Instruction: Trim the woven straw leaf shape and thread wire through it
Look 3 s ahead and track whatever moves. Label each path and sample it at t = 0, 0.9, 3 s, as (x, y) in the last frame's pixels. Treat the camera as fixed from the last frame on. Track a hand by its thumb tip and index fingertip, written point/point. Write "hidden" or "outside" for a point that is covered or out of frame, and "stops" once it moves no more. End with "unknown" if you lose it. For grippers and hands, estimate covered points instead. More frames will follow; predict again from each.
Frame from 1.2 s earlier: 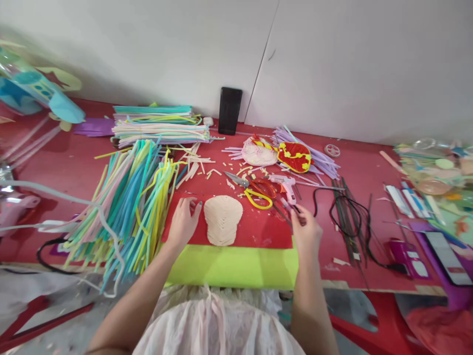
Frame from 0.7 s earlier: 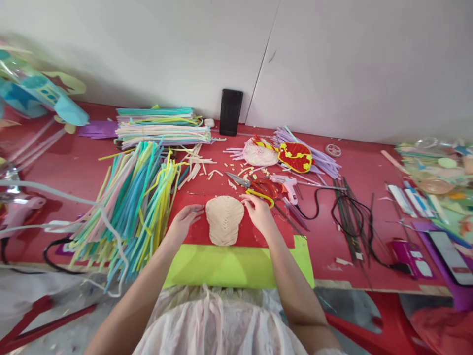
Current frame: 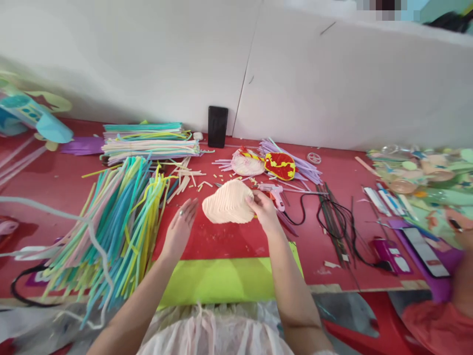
cream woven leaf shape with yellow backing: (230, 203) (210, 174) (222, 164)
left hand: (188, 212)/(195, 203) (213, 184)/(211, 174) (223, 171)/(222, 164)
right hand: (247, 199)/(245, 198) (252, 206)/(253, 199) (242, 196)/(231, 200)

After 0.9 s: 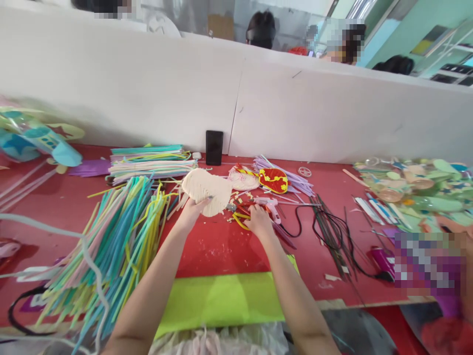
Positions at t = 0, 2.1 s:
cream woven leaf shape with yellow backing: (207, 190) (217, 181)
left hand: (210, 199)/(209, 190) (219, 187)/(218, 180)
right hand: (248, 220)/(248, 213) (237, 209)/(227, 214)

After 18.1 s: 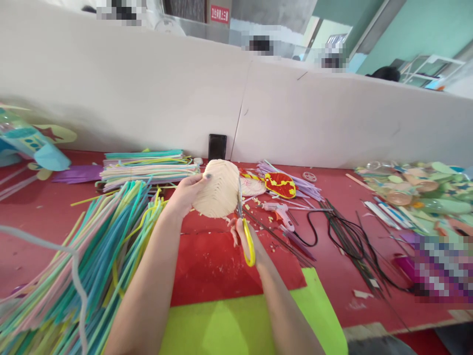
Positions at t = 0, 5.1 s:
left hand: (211, 176)/(215, 177) (223, 187)/(222, 185)

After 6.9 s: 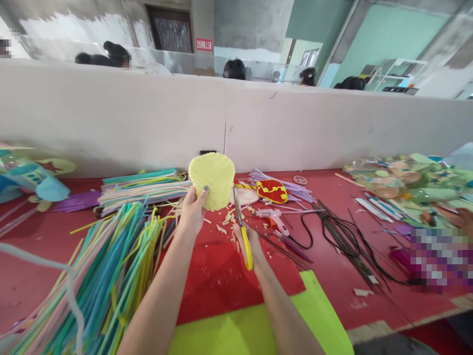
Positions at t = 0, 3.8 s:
cream woven leaf shape with yellow backing: (212, 180) (213, 199)
left hand: (208, 189)/(206, 179) (210, 207)/(208, 200)

